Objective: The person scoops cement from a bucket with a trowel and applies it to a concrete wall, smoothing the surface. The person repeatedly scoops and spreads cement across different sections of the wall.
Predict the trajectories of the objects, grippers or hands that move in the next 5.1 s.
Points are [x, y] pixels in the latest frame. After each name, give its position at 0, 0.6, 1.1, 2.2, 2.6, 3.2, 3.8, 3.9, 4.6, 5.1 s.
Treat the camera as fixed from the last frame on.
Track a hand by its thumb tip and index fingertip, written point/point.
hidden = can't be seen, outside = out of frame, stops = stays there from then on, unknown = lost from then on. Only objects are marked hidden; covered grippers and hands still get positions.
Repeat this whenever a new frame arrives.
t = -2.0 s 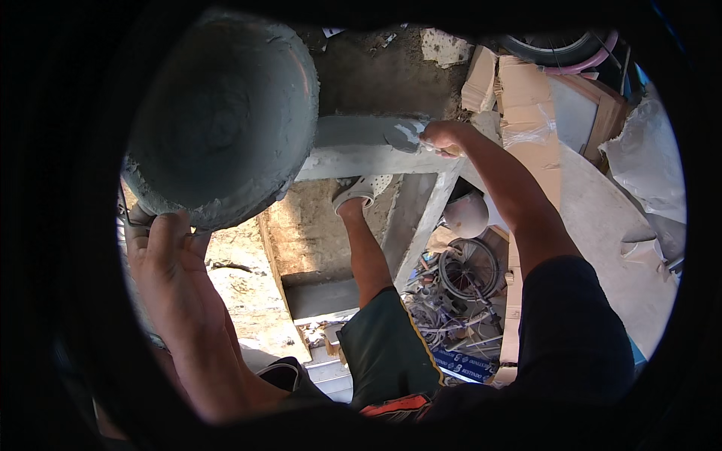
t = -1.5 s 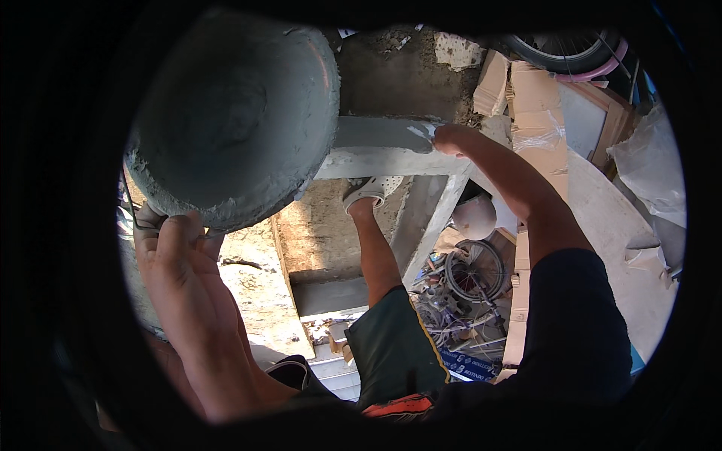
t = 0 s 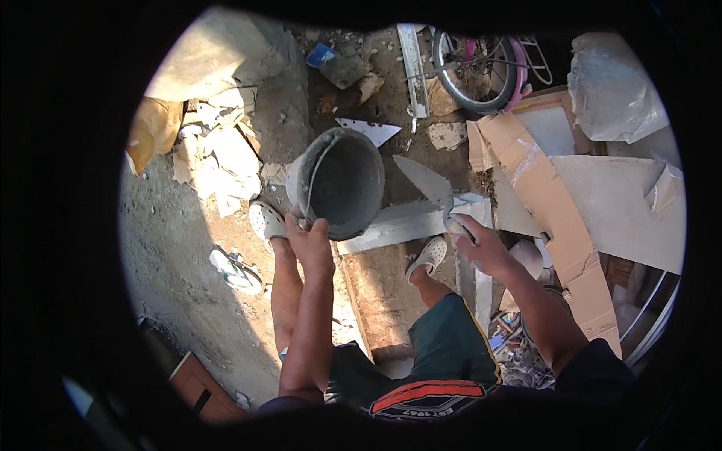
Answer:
grey cement bucket: [338, 184] [550, 251] [646, 186] [651, 99] [608, 130] [507, 148] [411, 138] [412, 139] [415, 135] [419, 136]
trowel with wooden handle: [437, 193] [558, 272] [609, 228] [616, 105] [594, 136] [471, 184] [440, 197] [443, 197] [452, 203] [456, 195]
left hand: [323, 222]/[307, 203] [491, 298]/[494, 279] [588, 254]/[607, 246] [623, 66]/[630, 54] [597, 79]/[598, 69] [492, 110]/[489, 100] [392, 122]/[394, 114] [393, 123]/[395, 114] [399, 121]/[401, 113] [401, 123]/[405, 116]
right hand: [454, 241]/[454, 220] [569, 306]/[567, 281] [608, 262]/[614, 228] [607, 134]/[611, 137] [567, 159]/[566, 165] [458, 191]/[454, 204] [428, 187]/[420, 188] [431, 187]/[423, 187] [445, 196]/[436, 196] [449, 187]/[440, 186]

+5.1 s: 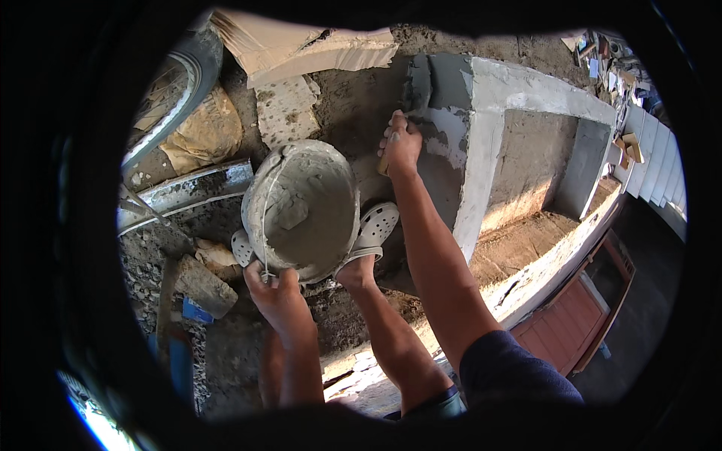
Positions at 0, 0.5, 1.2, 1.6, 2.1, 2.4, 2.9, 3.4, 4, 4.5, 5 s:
grey cement bucket: [301, 212] [300, 211] [300, 209] [300, 213] [301, 210] [301, 210] [301, 208] [298, 212] [293, 220] [295, 221] [292, 227]
trowel with wooden handle: [417, 96] [451, 124] [412, 132] [440, 171] [435, 120] [447, 178] [453, 230] [484, 126] [449, 210] [444, 150] [438, 164]
left hand: [289, 273]/[271, 261] [285, 269]/[268, 258] [289, 266]/[271, 254] [288, 269]/[271, 258] [292, 269]/[269, 256] [291, 268]/[272, 257] [288, 265]/[271, 253] [279, 272]/[263, 256] [277, 275]/[264, 260] stops
right hand: [398, 110]/[390, 123] [437, 142]/[423, 155] [402, 151]/[400, 167] [415, 191]/[413, 200] [407, 141]/[402, 152] [434, 190]/[425, 200] [441, 255]/[440, 261] [462, 155]/[460, 167] [435, 226]/[434, 238] [430, 166]/[421, 180] [424, 175]/[424, 189]

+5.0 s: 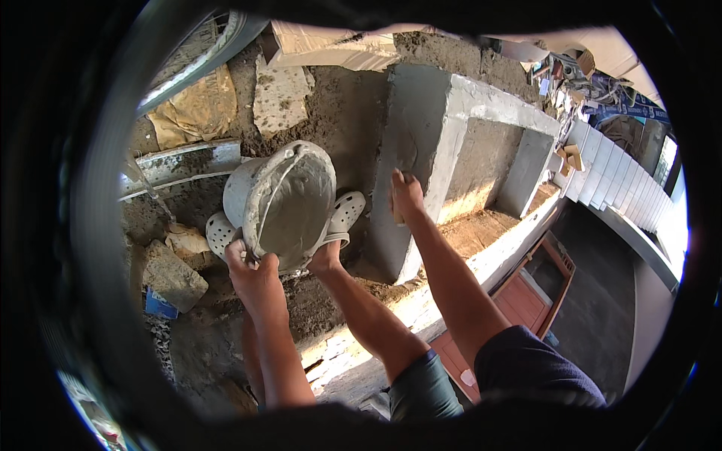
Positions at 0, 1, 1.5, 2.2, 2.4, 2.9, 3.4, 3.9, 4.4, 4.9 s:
trowel with wooden handle: [406, 159] [384, 229] [430, 138] [430, 120] [410, 132] [406, 211] [444, 197] [450, 140] [422, 215] [438, 123]
right hand: [394, 168]/[392, 181] [374, 240]/[377, 246] [405, 158]/[405, 169] [420, 136]/[412, 151] [399, 136]/[392, 151] [406, 223]/[401, 237] [448, 227]/[449, 238] [446, 164]/[450, 170] [418, 233]/[425, 233] [444, 151]/[427, 162]

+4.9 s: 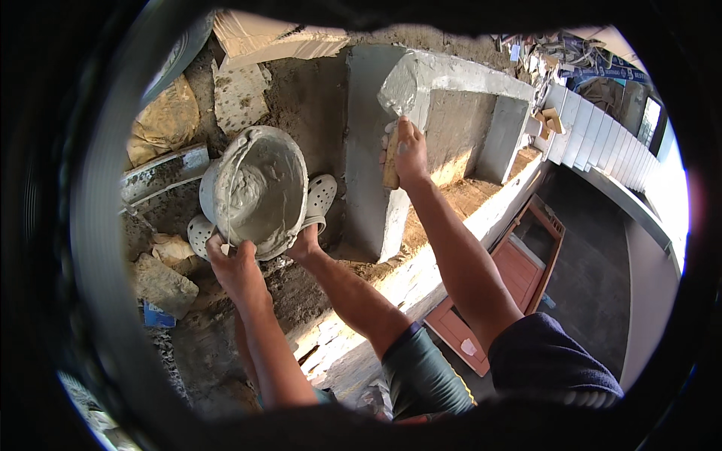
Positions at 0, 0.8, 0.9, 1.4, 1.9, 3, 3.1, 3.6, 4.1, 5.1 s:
grey cement bucket: [256, 193] [259, 189] [260, 187] [257, 190] [257, 182] [260, 173] [260, 173] [261, 173] [260, 181] [588, 368]
trowel with wooden handle: [398, 99] [405, 122] [408, 153] [418, 122] [429, 30] [401, 40] [403, 40] [481, 69] [413, 73] [561, 411]
left hand: [245, 242]/[230, 230] [247, 238]/[229, 227] [245, 237]/[226, 226] [248, 239]/[232, 228] [250, 232]/[230, 221] [254, 228]/[230, 216] [254, 230]/[231, 219] [255, 229]/[233, 219] [252, 236]/[237, 229] outside
right hand: [406, 126]/[391, 139] [409, 140]/[399, 155] [411, 165]/[402, 180] [428, 145]/[438, 141] [453, 28]/[458, 27] [438, 46]/[419, 35] [439, 50]/[420, 40] [498, 94]/[488, 72] [461, 101]/[440, 83] [521, 418]/[551, 402]

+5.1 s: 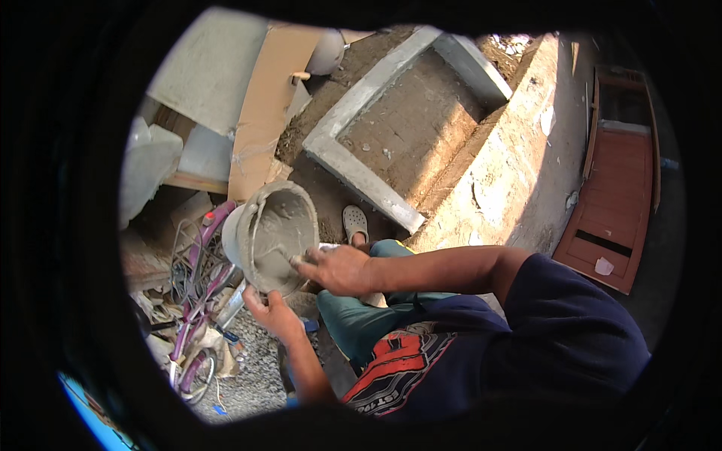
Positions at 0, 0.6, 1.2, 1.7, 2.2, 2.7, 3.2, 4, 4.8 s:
grey cement bucket: [273, 238] [251, 176] [265, 131] [243, 109] [332, 81] [467, 47] [552, 64] [531, 51] [450, 98]
trowel with wooden handle: [289, 258] [298, 137] [281, 166] [246, 161] [367, 99] [528, 71] [563, 92] [547, 162] [492, 116]
left hand: [273, 292]/[257, 280] [213, 255]/[186, 231] [203, 215]/[187, 187] [162, 172]/[155, 146] [234, 129]/[230, 100] [408, 40]/[418, 20] [533, 38]/[537, 32] [515, 31]/[512, 27] [441, 92]/[436, 87]
right hand: [325, 278]/[300, 258] [334, 218]/[319, 189] [320, 228]/[305, 183] [276, 235]/[264, 198] [379, 175]/[379, 145] [508, 128]/[522, 106] [557, 126]/[562, 119] [543, 175]/[539, 179] [482, 118]/[482, 125]

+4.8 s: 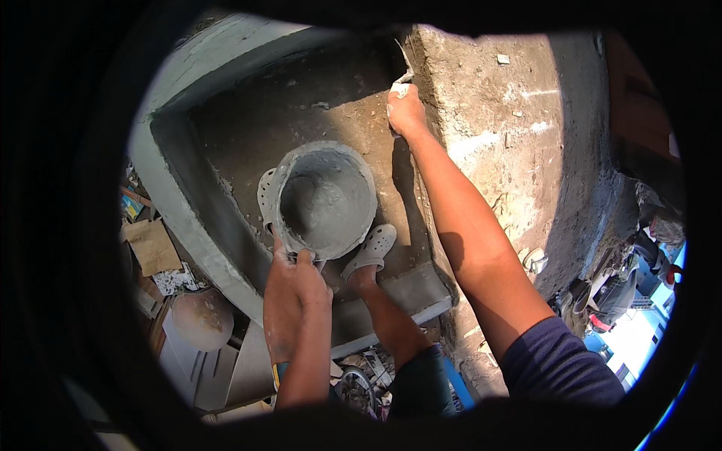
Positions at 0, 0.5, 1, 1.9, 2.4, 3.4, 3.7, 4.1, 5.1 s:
grey cement bucket: [323, 201] [292, 179] [292, 175] [305, 167] [307, 158] [277, 153] [288, 144] [282, 147] [292, 144]
trowel with wooden handle: [404, 64] [420, 123] [385, 127] [420, 229] [326, 175] [393, 78] [403, 69] [428, 79] [407, 95]
left hand: [308, 251]/[292, 237] [273, 233]/[257, 218] [270, 227]/[253, 216] [285, 214]/[268, 204] [293, 212]/[281, 189] [257, 206]/[242, 196] [265, 198]/[249, 187] [263, 198]/[248, 188] [276, 188]/[262, 180]
right hand: [394, 99]/[406, 98] [410, 167]/[416, 168] [391, 174]/[404, 168] [411, 238]/[415, 240] [361, 179]/[355, 168] [377, 104]/[383, 108] [383, 85]/[382, 93] [408, 106]/[406, 111] [396, 121]/[395, 129]

